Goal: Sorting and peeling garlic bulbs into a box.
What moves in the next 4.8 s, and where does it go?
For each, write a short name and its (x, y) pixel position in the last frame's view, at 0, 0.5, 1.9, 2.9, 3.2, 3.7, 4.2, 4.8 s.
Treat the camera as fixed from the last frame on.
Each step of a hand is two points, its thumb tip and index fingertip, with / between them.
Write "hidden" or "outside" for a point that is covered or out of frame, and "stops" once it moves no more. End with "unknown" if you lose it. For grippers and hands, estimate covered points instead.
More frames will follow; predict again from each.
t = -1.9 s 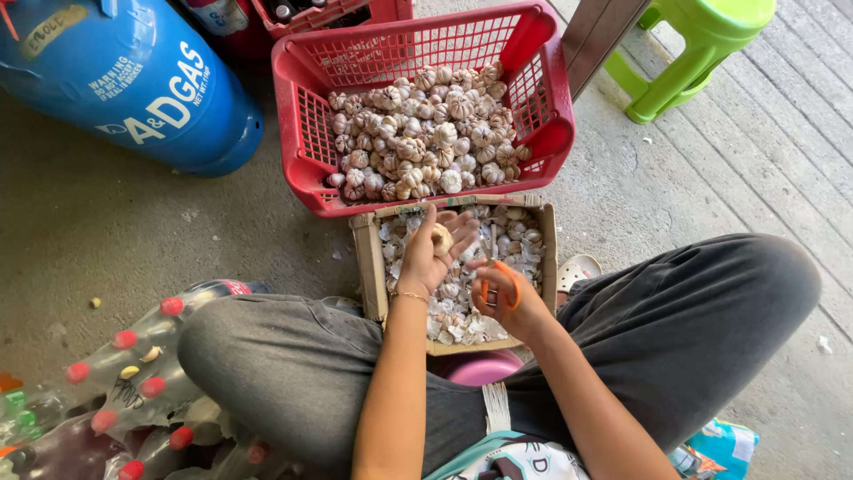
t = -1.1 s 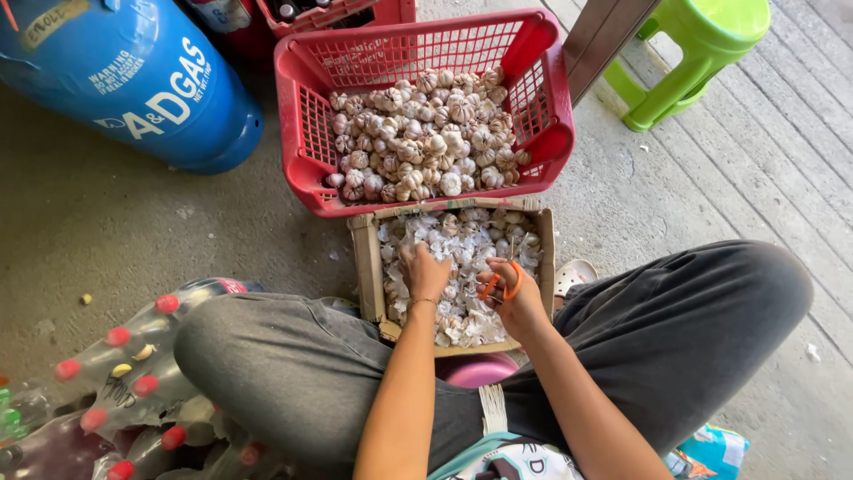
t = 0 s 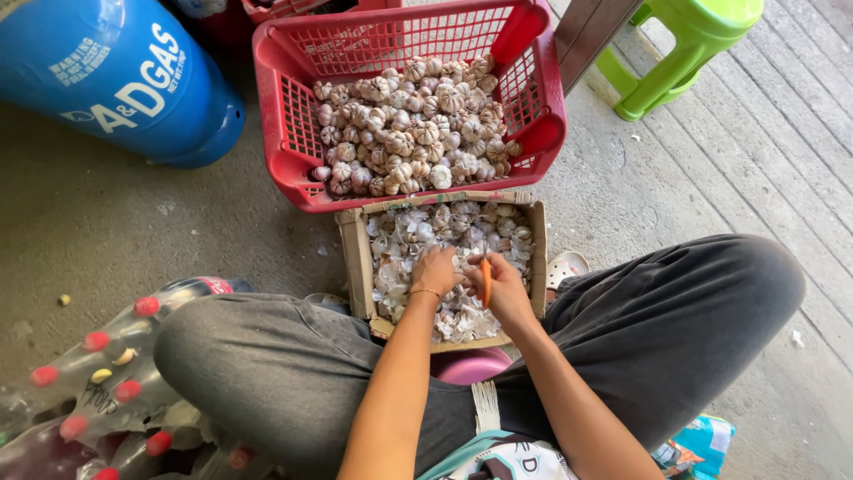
orange-handled scissors: (485, 279) (475, 278) (469, 275) (464, 281) (469, 277) (462, 284) (472, 276) (473, 276)
garlic bulb: hidden (459, 238) (446, 247) (442, 245) (451, 251) (443, 243) (452, 242) (453, 247)
left hand: (462, 277)/(452, 254) (454, 218)/(468, 221) (429, 224)/(443, 224) (421, 224)/(436, 222) (451, 228)/(458, 234) (435, 222)/(448, 228) (440, 221)/(456, 220) (447, 220)/(463, 226)
right hand: (470, 267)/(468, 263) (472, 277)/(483, 263) (466, 279)/(469, 272) (457, 284)/(466, 268) (466, 279)/(471, 264) (461, 288)/(469, 282) (460, 282)/(466, 272) (463, 282)/(465, 275)

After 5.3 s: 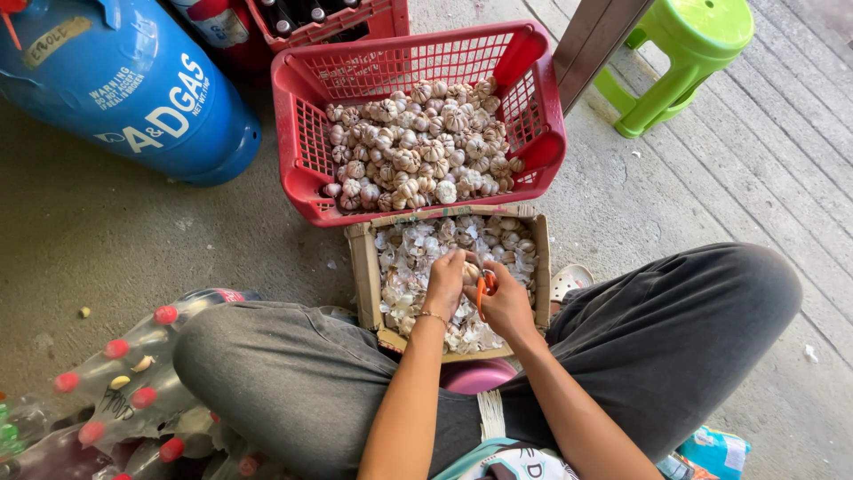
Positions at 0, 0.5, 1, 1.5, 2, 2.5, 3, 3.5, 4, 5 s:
orange-handled scissors: (482, 287) (490, 285) (530, 198) (563, 197) (551, 208) (502, 244) (482, 257) (489, 241) (483, 250) (490, 258)
garlic bulb: (469, 272) (474, 272) (467, 152) hidden hidden hidden hidden hidden hidden hidden
garlic bulb: hidden hidden hidden hidden hidden (455, 244) (443, 233) (435, 230) (433, 242) (448, 244)
left hand: (459, 250)/(472, 256) (463, 258)/(466, 250) (450, 286)/(449, 275) (522, 257)/(523, 232) (467, 274)/(474, 260) (464, 252)/(456, 245) (433, 237)/(438, 220) (445, 240)/(433, 219) (459, 244)/(443, 235) (456, 262)/(464, 227)
right hand: (464, 287)/(484, 266) (471, 277)/(480, 272) (503, 198)/(517, 170) (548, 211)/(560, 185) (543, 216)/(546, 192) (501, 250)/(503, 240) (474, 268)/(477, 241) (489, 259)/(488, 233) (482, 257)/(483, 245) (481, 278)/(481, 278)

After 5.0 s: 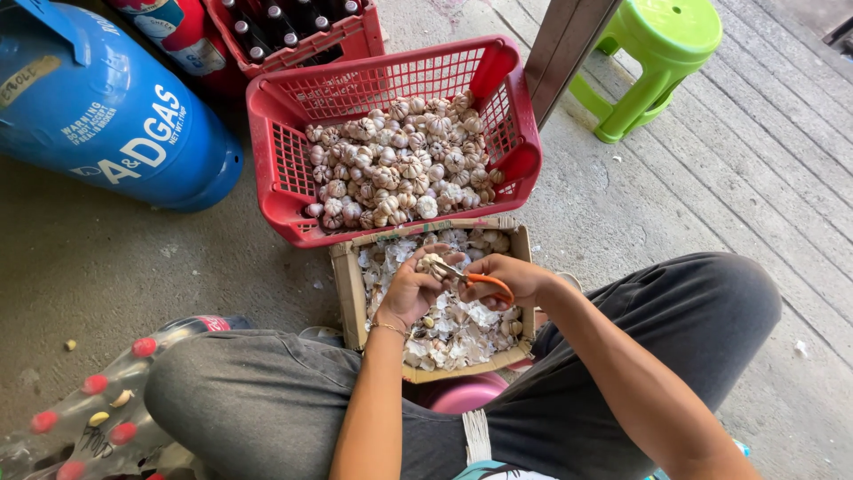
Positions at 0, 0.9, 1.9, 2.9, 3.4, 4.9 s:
orange-handled scissors: (473, 279) (470, 275) (492, 291) (486, 276) (485, 281) (470, 284)
garlic bulb: (431, 265) (429, 256) (409, 252) (429, 251) (429, 265) (430, 259)
left hand: (439, 283)/(446, 247) (433, 260)/(441, 241) (398, 246)/(422, 245) (429, 251)/(431, 244) (451, 263)/(437, 264) (423, 253)/(424, 246)
right hand: (464, 299)/(465, 299) (463, 279)/(463, 273) (491, 308)/(493, 312) (477, 282)/(486, 274) (478, 291)/(490, 279) (470, 291)/(473, 284)

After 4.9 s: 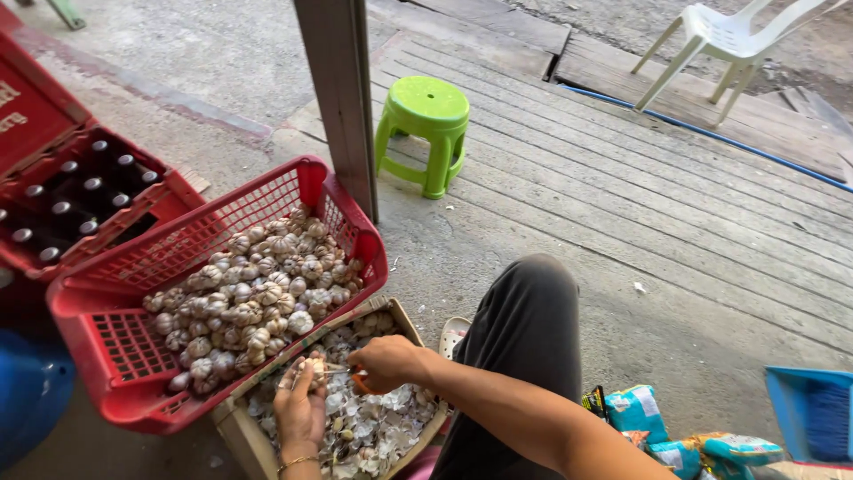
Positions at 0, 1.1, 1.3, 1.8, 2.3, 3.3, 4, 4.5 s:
orange-handled scissors: (356, 376) (360, 360) (359, 373) (367, 359) (362, 370) (366, 365) (361, 370) (362, 374)
left hand: (304, 367)/(304, 360) (304, 358)/(310, 336) (292, 359)/(315, 338) (294, 353)/(314, 356) (301, 354)/(319, 355) (311, 349)/(322, 357) (305, 351)/(315, 352) (313, 365)/(305, 359)
right hand: (357, 383)/(360, 374) (357, 364)/(363, 359) (352, 392)/(351, 385) (362, 376)/(368, 357) (359, 386)/(355, 366) (365, 383)/(373, 365) (355, 392)/(351, 364) (354, 396)/(356, 378)

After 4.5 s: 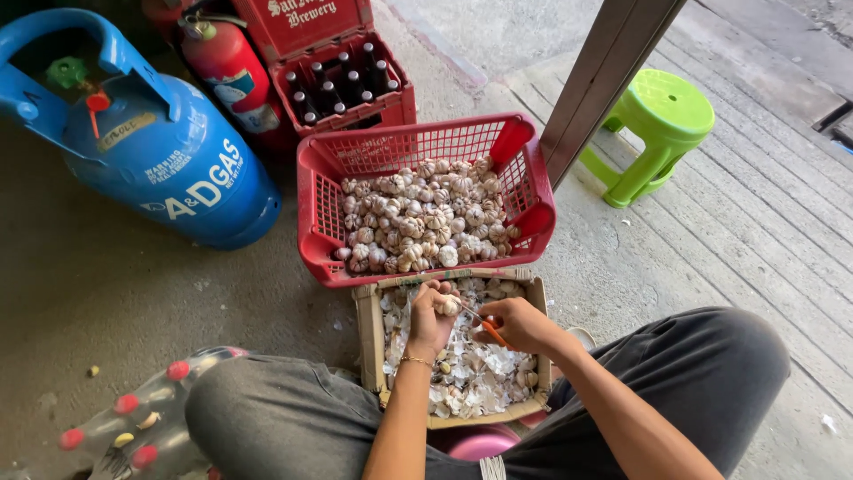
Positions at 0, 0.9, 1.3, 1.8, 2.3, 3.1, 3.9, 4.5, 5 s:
orange-handled scissors: (486, 325) (487, 325) (489, 323) (510, 329) (515, 317) (511, 314) (499, 322) (490, 317) (492, 319)
garlic bulb: (446, 305) (455, 296) (454, 289) (456, 309) hidden hidden hidden hidden hidden
garlic bulb: hidden hidden hidden hidden hidden hidden (468, 306) (452, 295) (449, 300)
left hand: (443, 297)/(438, 288) (448, 281)/(454, 277) (455, 290)/(454, 274) (450, 294)/(449, 296) (454, 316)/(442, 309) (485, 323)/(491, 314) (458, 301)/(469, 291) (441, 288)/(449, 290) (437, 288)/(451, 291)
right hand: (474, 340)/(478, 326) (476, 337)/(481, 314) (486, 327)/(495, 319) (507, 341)/(515, 328) (514, 330)/(518, 315) (522, 322)/(515, 309) (497, 326)/(494, 310) (482, 325)/(487, 310) (484, 332)/(489, 321)

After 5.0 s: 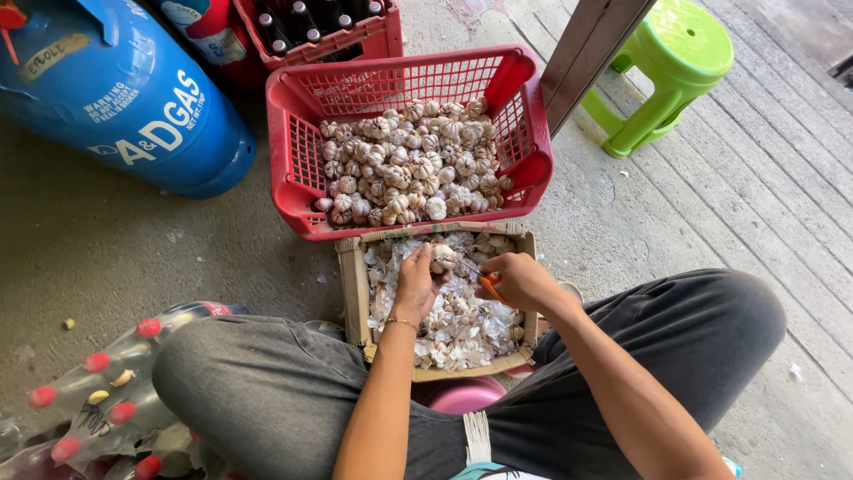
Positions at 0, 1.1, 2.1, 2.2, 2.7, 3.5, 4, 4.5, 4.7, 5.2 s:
orange-handled scissors: (486, 280) (480, 270) (485, 276) (485, 274) (485, 256) (479, 273) (480, 274) (489, 261) (480, 256) (495, 261)
garlic bulb: (441, 257) (443, 255) (447, 255) (448, 255) (458, 264) (440, 254) (444, 258) (447, 260) stops
left hand: (428, 244)/(444, 248) (439, 240)/(447, 248) (439, 237)/(447, 253) (441, 239)/(442, 253) (466, 247)/(465, 260) (429, 234)/(444, 241) (437, 237)/(450, 237) (442, 240)/(440, 250) (453, 246)/(452, 255) (454, 245)/(460, 249)
right hand: (477, 294)/(483, 282) (480, 274)/(475, 257) (483, 277)/(480, 259) (481, 278)/(480, 261) (471, 264)/(478, 244) (473, 276)/(470, 253) (481, 275)/(475, 260) (474, 273)/(482, 258) (465, 267)/(473, 241) (491, 273)/(495, 260)

